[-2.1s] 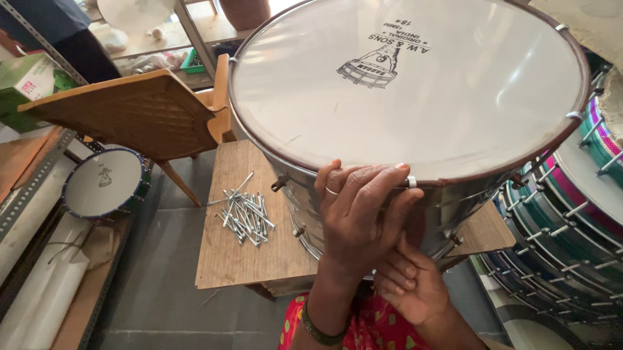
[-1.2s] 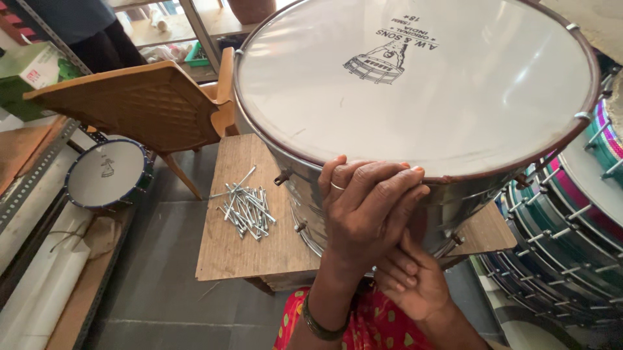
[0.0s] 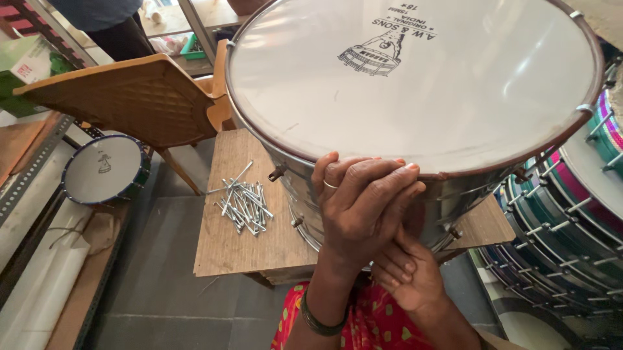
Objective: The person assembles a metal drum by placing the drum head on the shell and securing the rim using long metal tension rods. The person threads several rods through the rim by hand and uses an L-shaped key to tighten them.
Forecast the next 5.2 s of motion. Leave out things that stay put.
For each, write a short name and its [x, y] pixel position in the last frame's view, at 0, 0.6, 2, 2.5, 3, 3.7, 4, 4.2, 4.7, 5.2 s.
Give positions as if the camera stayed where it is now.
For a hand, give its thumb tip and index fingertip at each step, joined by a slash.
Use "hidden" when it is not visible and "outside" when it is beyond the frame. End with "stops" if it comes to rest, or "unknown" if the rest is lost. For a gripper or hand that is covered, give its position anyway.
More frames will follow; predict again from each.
hooked metal tension rod: hidden hidden hidden hidden hidden [226, 198] [219, 190] [227, 217] [323, 297] [323, 311]
left hand: [422, 184]/[413, 171] [420, 185]/[410, 172] [427, 182]/[422, 167] [229, 212]/[216, 203] [262, 237]/[263, 223] [235, 194]/[235, 193] [220, 188]/[216, 187] [227, 218]/[227, 214] [295, 281]/[297, 273] [301, 287]/[303, 281]
right hand: [401, 227]/[392, 234] [399, 226]/[391, 237] [390, 231]/[383, 241] [402, 240]/[389, 252] [366, 271]/[356, 283] [371, 272]/[363, 284] [373, 273]/[364, 284] [372, 274]/[363, 287] [361, 295]/[347, 300] [346, 335]/[342, 343]

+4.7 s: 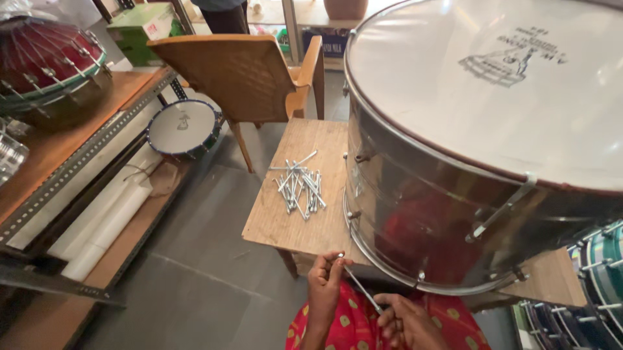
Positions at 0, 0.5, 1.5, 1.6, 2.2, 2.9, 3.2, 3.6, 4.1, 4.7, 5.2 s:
hooked metal tension rod: [360, 286] [358, 297] [367, 277] [375, 275] [368, 279] [374, 274] [369, 275] [370, 275] [377, 272] [387, 272] [342, 162]
left hand: [341, 260]/[344, 254] [346, 266]/[348, 262] [382, 286]/[378, 278] [379, 289]/[381, 275] [374, 283]/[371, 275] [372, 285]/[374, 269] [377, 278]/[378, 265] [377, 274]/[374, 267] [378, 279]/[381, 267] [392, 282]/[393, 274] [343, 169]/[345, 157]
right hand: [398, 298]/[380, 299] [373, 329]/[366, 336] [393, 312]/[383, 314] [396, 308]/[386, 316] [390, 310]/[381, 317] [393, 308]/[384, 318] [390, 311]/[382, 320] [391, 311]/[381, 320] [395, 308]/[386, 317] [403, 306]/[391, 307] [407, 304]/[397, 302]

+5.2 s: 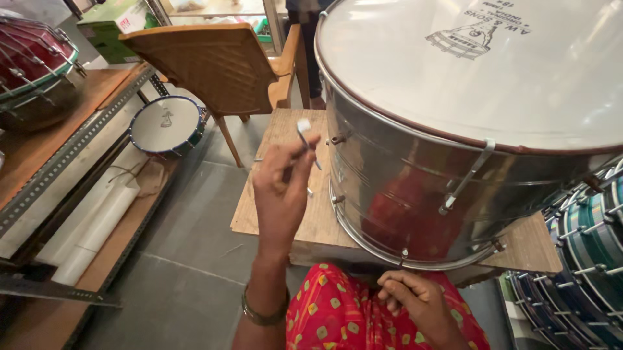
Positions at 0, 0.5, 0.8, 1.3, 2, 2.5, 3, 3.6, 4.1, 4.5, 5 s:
hooked metal tension rod: [310, 146] [323, 106] [327, 104] [332, 99] stops
L-shaped metal key: hidden hidden hidden hidden hidden hidden hidden hidden [462, 260] [485, 255] [491, 254]
left hand: [310, 153]/[312, 140] [322, 108]/[321, 92] [325, 106]/[324, 93] [332, 104]/[330, 95] [336, 113]/[329, 95] [326, 82]/[332, 59] [346, 91]/[334, 55] [369, 113]/[341, 65] [374, 120]/[339, 59] [372, 120]/[337, 63] [371, 119]/[338, 65]
right hand: [391, 283]/[382, 282] [392, 284]/[382, 282] [392, 284]/[382, 283] [391, 284]/[381, 283] [388, 285]/[378, 283] [389, 282]/[380, 280] [380, 276]/[374, 277] [366, 261]/[366, 260] [456, 268]/[449, 254] [481, 259]/[473, 245] [489, 257]/[481, 245]

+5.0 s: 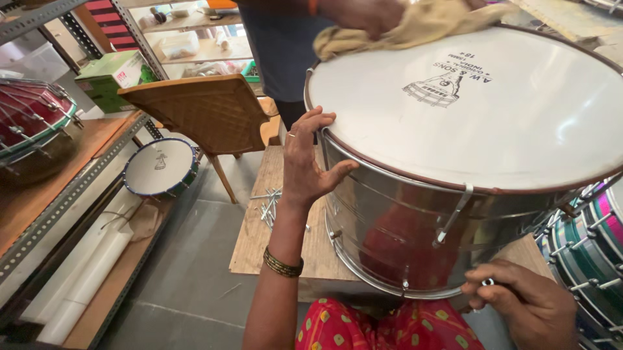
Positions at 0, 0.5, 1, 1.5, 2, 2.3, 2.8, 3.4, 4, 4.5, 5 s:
large steel drum with white head: [456, 154] [456, 154] [462, 150] [460, 145] [456, 140] [456, 137] [461, 136] [453, 137] [452, 139] [441, 137] [445, 139]
L-shaped metal key: [488, 282] [566, 254] hidden hidden hidden hidden hidden hidden hidden hidden hidden
left hand: [362, 165]/[329, 120] [334, 146]/[326, 117] [297, 85]/[322, 100] [288, 83]/[318, 96] [277, 85]/[310, 104] [276, 89]/[310, 107] [263, 85]/[294, 89] [297, 75]/[305, 82] [294, 76]/[300, 87] [281, 108]/[286, 113] [305, 157]/[311, 148]
right hand: [486, 285]/[477, 274] [573, 247]/[543, 252] [611, 164]/[590, 160] [617, 179]/[579, 179] [616, 186]/[582, 187] outside/[602, 173] outside/[597, 170] [620, 170]/[593, 162] outside/[614, 154] outside outside

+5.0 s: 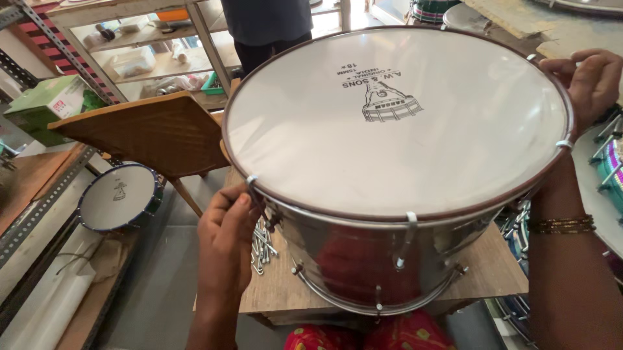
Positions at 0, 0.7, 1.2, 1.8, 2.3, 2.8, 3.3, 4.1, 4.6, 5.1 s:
large steel drum with white head: [394, 163] [395, 165] [382, 178] stops
L-shaped metal key: hidden hidden outside [404, 288] hidden hidden hidden hidden hidden hidden
left hand: [242, 198]/[251, 185] [242, 201]/[246, 188] [425, 254]/[411, 220] [417, 229]/[412, 214] [426, 226]/[412, 209] [428, 226]/[413, 209] [431, 229]/[416, 212] [430, 232]/[415, 216] [432, 231]/[417, 217] [436, 234]/[418, 218]
right hand: [591, 71]/[572, 66] [596, 77]/[576, 79] outside/[618, 152] [413, 295]/[401, 280] [408, 280]/[392, 274] [405, 272]/[387, 262] [407, 282]/[390, 270] [415, 278]/[391, 268] [409, 280]/[403, 288] [410, 274]/[409, 298]

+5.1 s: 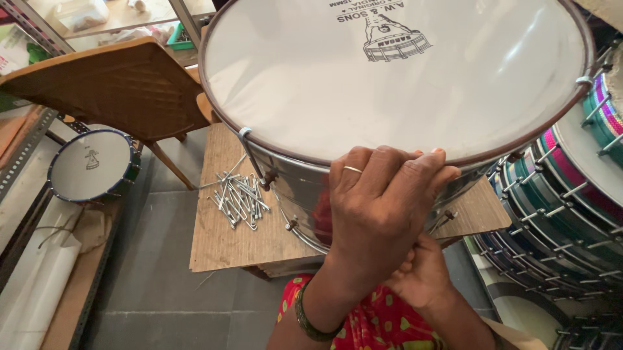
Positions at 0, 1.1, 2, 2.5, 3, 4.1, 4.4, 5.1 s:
L-shaped metal key: hidden hidden [431, 238] [433, 228] [437, 230] [437, 220] [422, 238] hidden
right hand: [410, 220]/[411, 242] [412, 216]/[400, 239] [405, 231]/[415, 226] [408, 224]/[418, 223] [410, 218]/[421, 218] [435, 206]/[442, 213] [417, 211]/[426, 211] [410, 222]/[420, 245]

